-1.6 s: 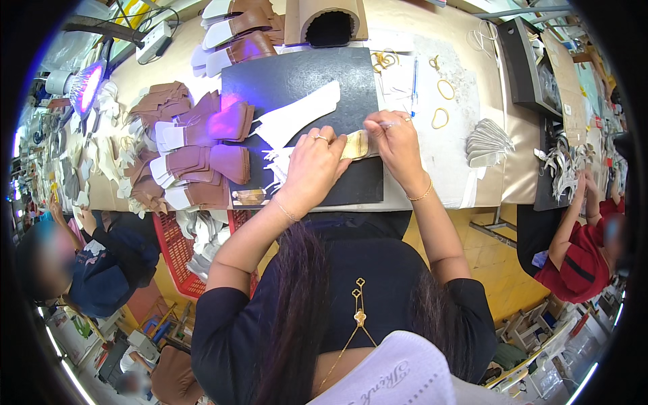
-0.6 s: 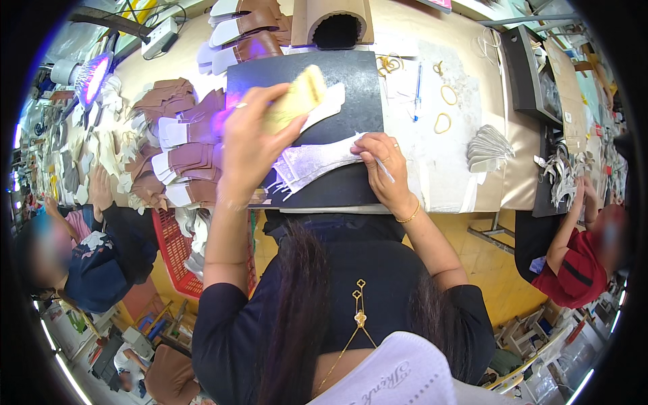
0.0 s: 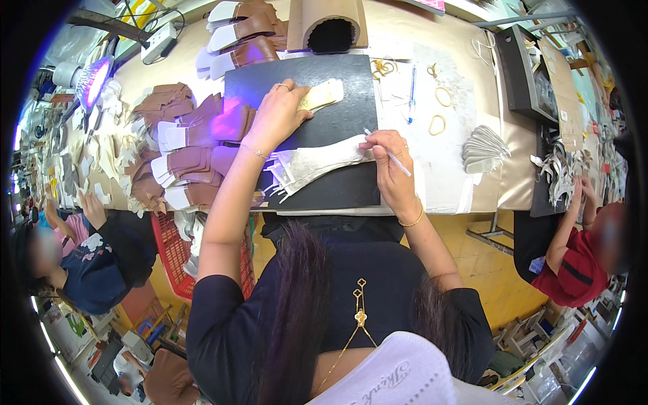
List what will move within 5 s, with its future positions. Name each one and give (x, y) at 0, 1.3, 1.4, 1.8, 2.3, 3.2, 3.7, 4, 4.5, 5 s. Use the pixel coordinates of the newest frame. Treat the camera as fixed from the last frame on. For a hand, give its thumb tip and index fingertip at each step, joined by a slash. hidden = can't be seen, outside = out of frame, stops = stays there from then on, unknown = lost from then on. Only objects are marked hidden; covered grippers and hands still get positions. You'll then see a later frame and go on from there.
yellow slotted template: (312, 98) (211, 161) (212, 160) (252, 154) (340, 154) (343, 153) (342, 147) (333, 132) (311, 93) (330, 160)
thin white marking pen: (390, 154) (249, 107) (249, 102) (252, 77) (419, 139) (378, 140) (404, 134) (389, 160) (374, 159) (406, 153)
white leather piece: (320, 161) (207, 150) (208, 150) (262, 137) (362, 150) (350, 145) (359, 151) (332, 135) (319, 94) (300, 111)
left hand: (307, 114)/(306, 89) (211, 161)/(205, 150) (215, 163)/(208, 152) (261, 167)/(245, 145) (339, 166)/(337, 142) (340, 166)/(338, 144) (339, 161)/(335, 140) (331, 144)/(328, 131) (315, 104)/(305, 83) (330, 174)/(325, 151)
right hand: (372, 146)/(369, 141) (236, 125)/(233, 116) (235, 118)/(232, 110) (241, 94)/(239, 77) (401, 121)/(395, 115) (357, 145)/(362, 148) (387, 126)/(381, 129) (370, 149)/(364, 144) (360, 152)/(357, 142) (393, 145)/(387, 132)

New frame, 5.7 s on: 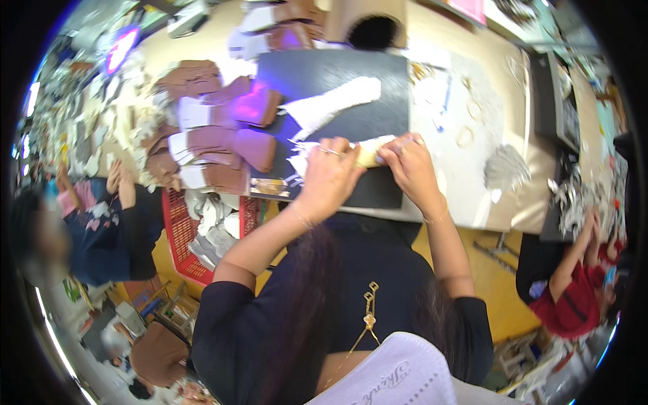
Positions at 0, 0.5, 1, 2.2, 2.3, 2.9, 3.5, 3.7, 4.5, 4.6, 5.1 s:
yellow slotted template: (367, 155) (372, 154) (358, 154) (369, 154) (369, 154) (371, 151) (368, 147) (370, 149) (346, 88) (345, 89) (365, 153)
thin white marking pen: (399, 151) (427, 138) (418, 160) (445, 173) (445, 172) (407, 139) (428, 155) (429, 152) (410, 164) (427, 166) (437, 157)
white leather piece: (373, 146) (373, 146) (357, 155) (330, 105) (330, 105) (330, 105) (330, 105) (330, 105) hidden hidden hidden
white leather piece: hidden hidden hidden (388, 152) (388, 152) (388, 152) (373, 147) (374, 149) (356, 92) (356, 92) (329, 104)
left hand: (361, 172)/(360, 149) (365, 171)/(363, 148) (359, 170)/(349, 142) (366, 168)/(365, 144) (366, 168)/(365, 144) (369, 165)/(368, 141) (366, 161)/(363, 136) (367, 162)/(365, 138) (346, 101)/(340, 73) (341, 106)/(336, 79) (362, 168)/(364, 142)
right hand: (381, 150)/(385, 154) (411, 128)/(404, 135) (409, 157)/(401, 141) (432, 156)/(424, 145) (432, 154)/(424, 144) (393, 137)/(395, 144) (418, 144)/(410, 137) (420, 142)/(410, 136) (395, 153)/(393, 146) (411, 151)/(407, 143) (425, 148)/(418, 134)

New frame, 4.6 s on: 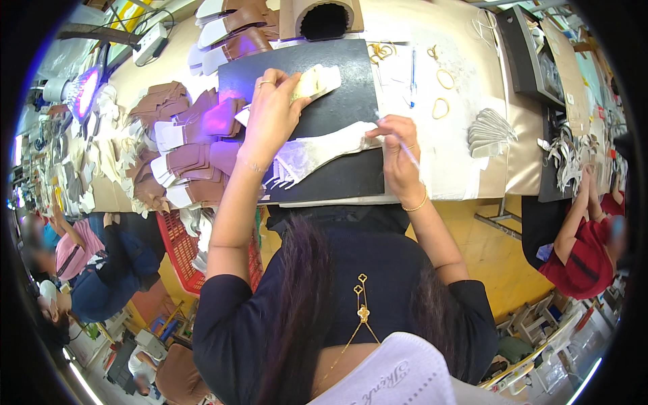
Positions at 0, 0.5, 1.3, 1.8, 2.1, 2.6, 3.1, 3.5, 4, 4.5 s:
yellow slotted template: (307, 84) (339, 143) (344, 142) (344, 145) (323, 138) (310, 87) (342, 144) (347, 143) (351, 142) (346, 149)
thin white marking pen: (402, 145) (411, 134) (377, 128) (415, 120) (395, 150) (399, 151) (409, 143) (402, 134) (379, 125) (401, 142)
white leather piece: (319, 84) (294, 101) (294, 101) (294, 101) (294, 101) hidden hidden hidden hidden hidden
white leather piece: (319, 150) (319, 150) (319, 150) (319, 150) (327, 134) (319, 84) (293, 101) stops
left hand: (306, 101)/(296, 76) (339, 159)/(336, 132) (341, 156)/(340, 133) (340, 157)/(337, 134) (326, 155)/(317, 128) (313, 99)/(304, 77) (339, 158)/(339, 134) (341, 157)/(342, 135) (341, 157)/(344, 134) (339, 158)/(340, 136)
right hand: (383, 133)/(378, 126) (397, 127)/(388, 115) (356, 133)/(363, 136) (401, 110)/(392, 107) (378, 136)/(373, 129) (380, 134)/(379, 126) (392, 129)/(386, 120) (381, 130)/(375, 130) (361, 124)/(365, 125) (385, 132)/(377, 124)

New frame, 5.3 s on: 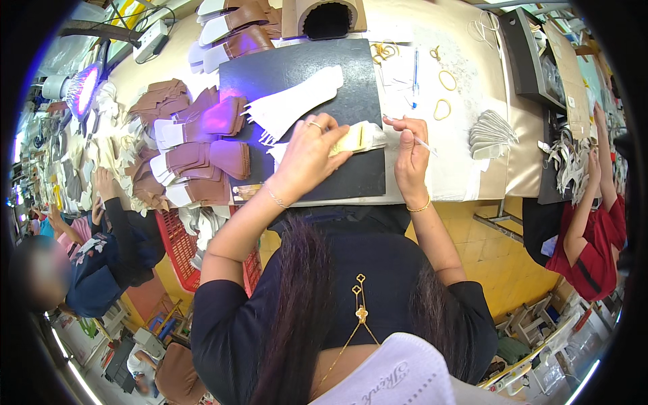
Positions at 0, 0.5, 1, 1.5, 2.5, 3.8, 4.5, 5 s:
yellow slotted template: (347, 140) (352, 140) (355, 140) (345, 136) (310, 88) (363, 138) (369, 138) (369, 137)
thin white marking pen: (415, 138) (416, 139) (384, 121) (415, 133) (383, 138) (442, 132) (411, 137) (401, 138)
white leather piece: (369, 135) (369, 135) (369, 135) (351, 135) (320, 85) (307, 99) stops
left hand: (345, 155)/(345, 130) (350, 155)/(351, 131) (351, 156)/(352, 133) (345, 150)/(340, 126) (312, 102)/(301, 75) (356, 152)/(356, 131) (361, 150)/(361, 134) (362, 150)/(362, 135)
right hand: (404, 130)/(391, 124) (403, 129)/(388, 125) (369, 129)/(372, 134) (401, 124)/(386, 124) (372, 133)/(356, 127) (432, 121)/(415, 113) (395, 131)/(387, 130) (382, 136)/(381, 133)

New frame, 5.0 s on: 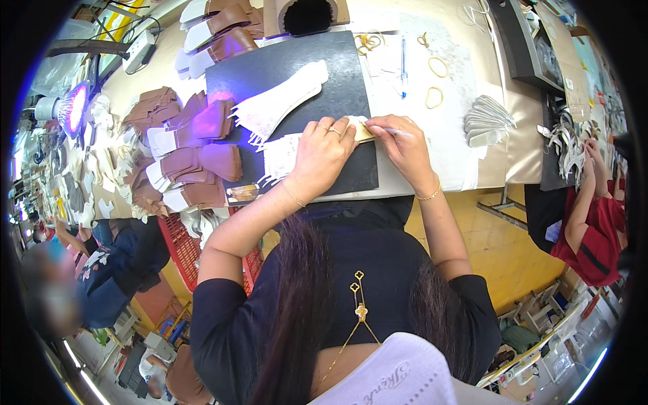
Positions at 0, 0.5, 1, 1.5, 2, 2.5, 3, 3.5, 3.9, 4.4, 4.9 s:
yellow slotted template: (359, 131) (348, 125) (337, 117) (259, 104) (299, 86) (351, 131) (352, 128) (354, 129) (329, 115) (295, 86) (350, 129)
thin white marking pen: (392, 130) (427, 136) (401, 135) (370, 141) (383, 119) (418, 116) (399, 123) (392, 126) (405, 133) (378, 148) (412, 131)
white leather piece: (352, 123) (350, 122) (339, 115) (265, 93) (304, 79) (281, 99) (281, 99) (281, 99) (281, 99) hidden hidden
white leather piece: hidden hidden (347, 126) (347, 126) (347, 126) (347, 126) (347, 126) (347, 126) (331, 113) (297, 85) (279, 99)
left hand: (353, 144)/(352, 129) (350, 136)/(342, 119) (341, 129)/(331, 108) (270, 116)/(247, 91) (298, 98)/(289, 81) (345, 145)/(345, 129) (347, 143)/(346, 130) (348, 142)/(347, 128) (333, 127)/(326, 104) (288, 100)/(282, 89) (341, 142)/(341, 129)
right hand: (372, 128)/(371, 125) (412, 127)/(399, 120) (392, 126)/(378, 115) (356, 134)/(345, 125) (380, 118)/(363, 112) (415, 112)/(401, 104) (387, 119)/(376, 120) (378, 126)/(380, 132) (396, 127)/(383, 118) (357, 137)/(355, 130) (400, 120)/(389, 114)

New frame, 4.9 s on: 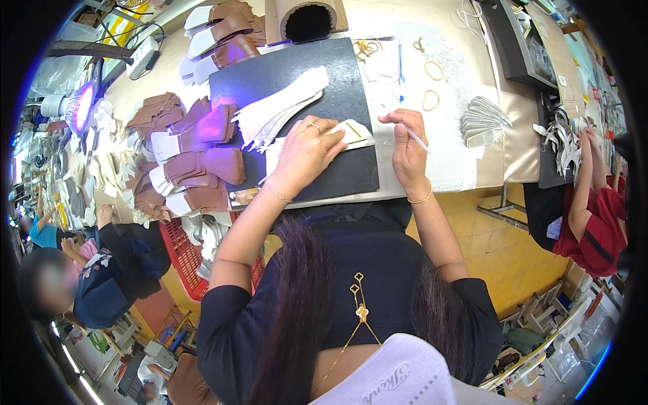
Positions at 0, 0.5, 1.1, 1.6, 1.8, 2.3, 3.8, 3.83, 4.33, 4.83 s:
yellow slotted template: (350, 133) (350, 133) (352, 133) (318, 126) (311, 123) (187, 117) (359, 138) (358, 138) (358, 133) (329, 123)
thin white marking pen: (410, 133) (388, 128) (417, 134) (382, 141) (391, 143) (344, 165) (395, 134) (394, 134) (415, 143) (399, 155)
white leather piece: (346, 130) (346, 130) (346, 130) (327, 119) (321, 114) (200, 94) (281, 105) stops
white leather piece: hidden hidden hidden (352, 132) (352, 132) (352, 132) (352, 132) (352, 132) (352, 132) (334, 118)
left hand: (342, 146)/(341, 133) (344, 146)/(344, 134) (345, 147)/(344, 132) (323, 137)/(315, 116) (319, 136)/(308, 113) (205, 123)/(170, 101) (350, 151)/(353, 138) (350, 150)/(353, 137) (350, 147)/(350, 134) (331, 137)/(321, 117)
right hand: (398, 122)/(388, 117) (366, 128)/(365, 127) (399, 126)/(388, 128) (368, 135)/(360, 126) (368, 132)/(367, 123) (329, 155)/(329, 143) (379, 126)/(373, 128) (377, 126)/(371, 129) (393, 138)/(390, 139) (377, 143)/(369, 129)

